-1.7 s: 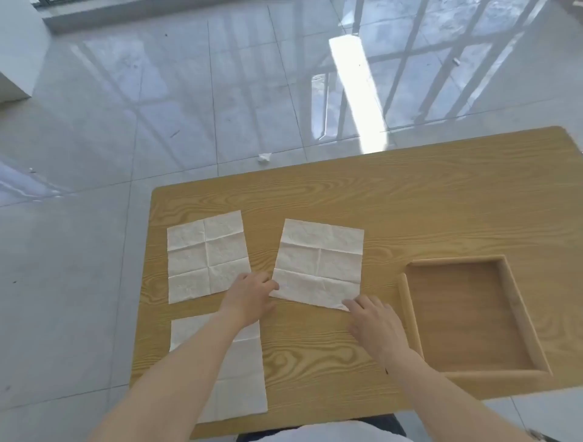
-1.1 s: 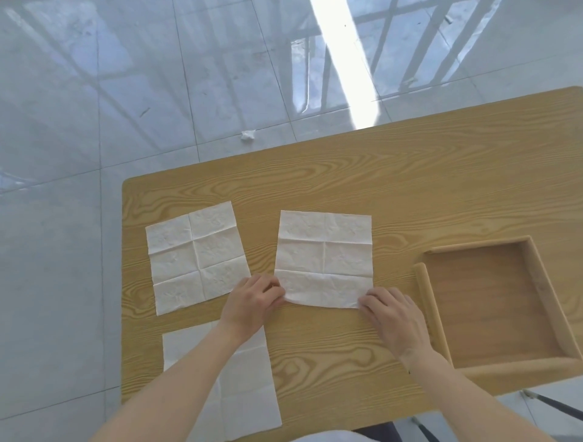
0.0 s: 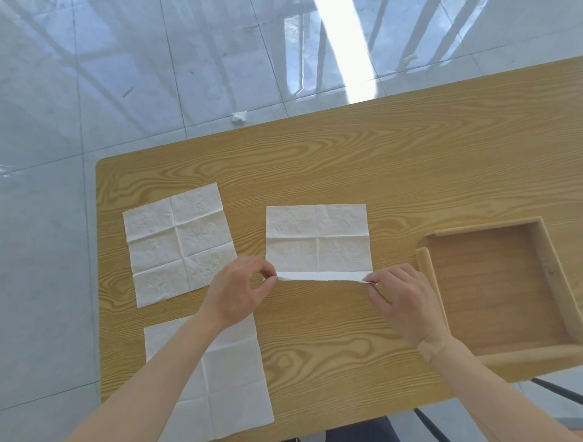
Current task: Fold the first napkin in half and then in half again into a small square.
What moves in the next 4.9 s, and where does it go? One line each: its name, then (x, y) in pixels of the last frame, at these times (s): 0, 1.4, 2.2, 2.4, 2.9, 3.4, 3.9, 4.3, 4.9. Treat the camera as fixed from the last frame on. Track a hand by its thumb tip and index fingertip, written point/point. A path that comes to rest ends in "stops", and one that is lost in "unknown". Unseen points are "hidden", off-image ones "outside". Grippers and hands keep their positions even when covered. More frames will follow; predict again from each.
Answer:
white paper napkin: (318, 248) (318, 237) (317, 237) (318, 237) (321, 249) (323, 249) (321, 254) (320, 260) (319, 262)
left hand: (272, 277)/(274, 276) (274, 245)/(270, 228) (278, 235)/(276, 234) (278, 234)/(276, 234) (280, 244)/(279, 244) (281, 239)/(281, 236) (274, 266)/(277, 268) (271, 278)/(276, 277) (318, 292)/(308, 255)
right hand: (370, 288)/(368, 284) (357, 241)/(357, 228) (354, 236)/(355, 234) (356, 236)/(356, 236) (365, 248)/(370, 247) (363, 246)/(365, 242) (374, 270)/(368, 265) (378, 282)/(364, 272) (325, 287)/(331, 253)

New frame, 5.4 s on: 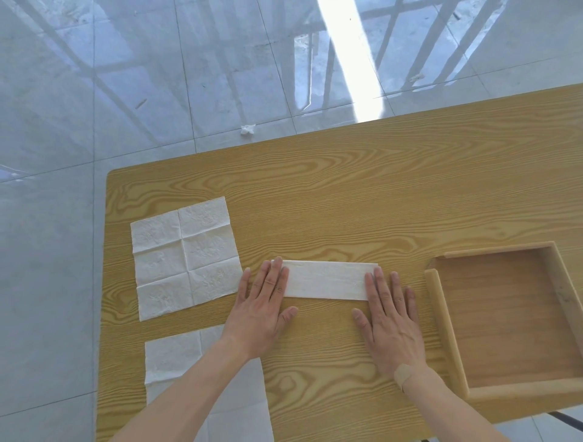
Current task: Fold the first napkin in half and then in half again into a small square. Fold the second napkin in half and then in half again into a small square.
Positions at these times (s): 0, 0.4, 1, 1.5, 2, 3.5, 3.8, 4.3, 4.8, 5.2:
white paper napkin: (325, 280) (325, 279) (329, 278) (333, 281) (361, 281) (354, 279) stops
left hand: (294, 303)/(282, 266) (285, 276)/(278, 250) (282, 277)/(284, 266) (295, 272)/(294, 253) (364, 260)/(362, 244) (342, 318)/(347, 281) (310, 332)/(311, 308) (177, 434)/(176, 406) outside outside
right hand: (358, 308)/(374, 275) (373, 322)/(390, 290) (373, 322)/(389, 290) (374, 321)/(390, 290) (373, 322)/(389, 290) (372, 325)/(382, 290) (355, 332)/(359, 299) (254, 413)/(257, 386) outside/(253, 429) outside/(253, 432)

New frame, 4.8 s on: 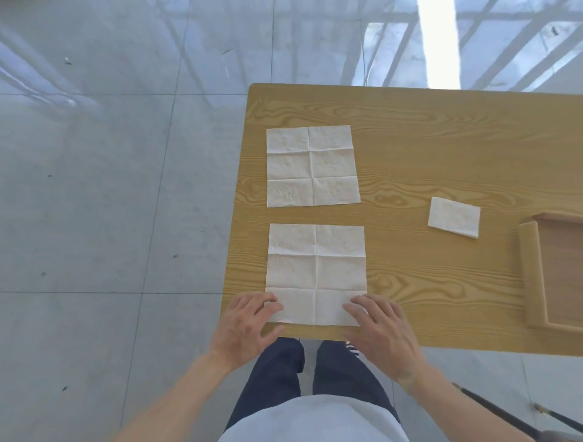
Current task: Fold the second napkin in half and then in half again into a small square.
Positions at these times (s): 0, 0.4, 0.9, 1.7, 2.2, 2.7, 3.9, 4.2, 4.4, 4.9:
white paper napkin: (316, 272) (315, 274) (316, 292) (317, 278) (317, 273) (317, 273) (317, 274) (318, 274) (320, 268) (322, 260)
left hand: (279, 327)/(277, 310) (279, 333)/(276, 312) (268, 331)/(271, 332) (274, 295)/(273, 296) (275, 279)/(274, 280) (275, 276)/(273, 274) (279, 276)/(277, 270) (278, 273)/(276, 271) (277, 264)/(276, 264) (272, 270)/(276, 267)
right hand: (350, 330)/(351, 309) (346, 339)/(347, 313) (364, 341)/(352, 336) (364, 304)/(364, 302) (358, 281)/(356, 281) (358, 281)/(359, 276) (352, 281)/(355, 274) (356, 278)/(358, 277) (362, 271)/(363, 269) (371, 276)/(368, 272)

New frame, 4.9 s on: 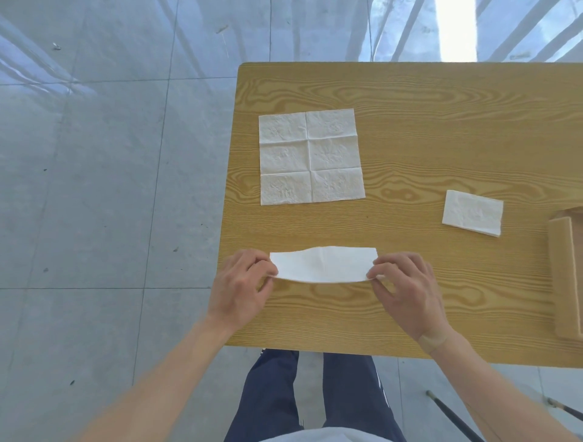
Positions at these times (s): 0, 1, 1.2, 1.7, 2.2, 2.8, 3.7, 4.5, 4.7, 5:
white paper napkin: (322, 264) (318, 271) (318, 272) (322, 272) (322, 272) (352, 269) (350, 272) (346, 273) (346, 270) (371, 267)
left hand: (267, 276)/(271, 274) (321, 293)/(312, 261) (313, 295)/(302, 259) (281, 281)/(269, 248) (282, 275)/(278, 267) (337, 271)/(338, 245) (331, 272)/(323, 253) (329, 270)/(335, 265) (326, 258)/(331, 258) (349, 247)/(353, 246)
right hand: (377, 282)/(374, 278) (321, 297)/(329, 260) (324, 295)/(334, 259) (367, 284)/(385, 252) (397, 281)/(414, 251) (396, 281)/(414, 250) (362, 282)/(374, 249) (359, 269)/(362, 262) (369, 269)/(367, 267) (394, 271)/(392, 268)

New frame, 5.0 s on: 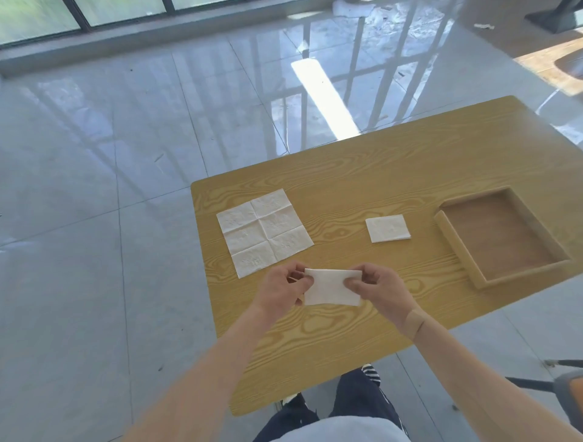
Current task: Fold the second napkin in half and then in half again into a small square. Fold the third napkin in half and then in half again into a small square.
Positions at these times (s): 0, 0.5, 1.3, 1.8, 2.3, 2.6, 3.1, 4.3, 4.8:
white paper napkin: (331, 286) (376, 248) (396, 234) (390, 229) stops
left hand: (311, 278)/(313, 276) (355, 238)/(358, 235) (379, 232)/(378, 232) (374, 225)/(374, 225) (372, 226)/(370, 225) (372, 226)/(369, 226) (372, 227)/(368, 227) (275, 279)/(268, 277) (246, 279)/(240, 271)
right hand: (346, 282)/(344, 281) (395, 241)/(393, 238) (411, 226)/(410, 223) (406, 222)/(406, 218) (405, 221)/(405, 217) (404, 221)/(405, 217) (404, 222)/(406, 215) (326, 251)/(322, 246) (304, 257)/(300, 248)

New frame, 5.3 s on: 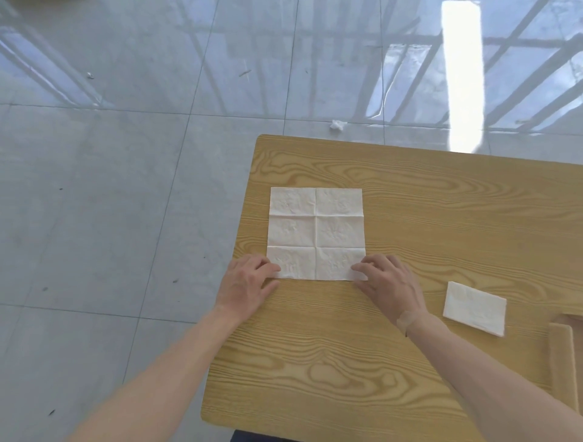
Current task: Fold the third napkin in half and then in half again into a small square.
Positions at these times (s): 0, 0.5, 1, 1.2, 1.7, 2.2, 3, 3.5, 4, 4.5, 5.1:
white paper napkin: (316, 232) (317, 237) (319, 223) (320, 219) (315, 219) (315, 217) (315, 220) (314, 223) (319, 220) (316, 259) (315, 262)
left hand: (275, 284)/(274, 274) (275, 273)/(273, 275) (278, 247)/(276, 248) (281, 233)/(279, 234) (283, 218)/(282, 215) (309, 237)/(306, 215) (289, 219)/(289, 206) (288, 214)/(285, 213) (283, 222)/(285, 220) (269, 271)/(277, 269) (308, 285)/(306, 256)
right hand: (358, 284)/(357, 272) (358, 278)/(359, 278) (360, 256)/(361, 257) (359, 236)/(359, 238) (353, 221)/(355, 222) (328, 241)/(330, 217) (341, 229)/(341, 221) (344, 225)/(344, 225) (356, 228)/(355, 225) (362, 278)/(357, 274) (317, 287)/(324, 259)

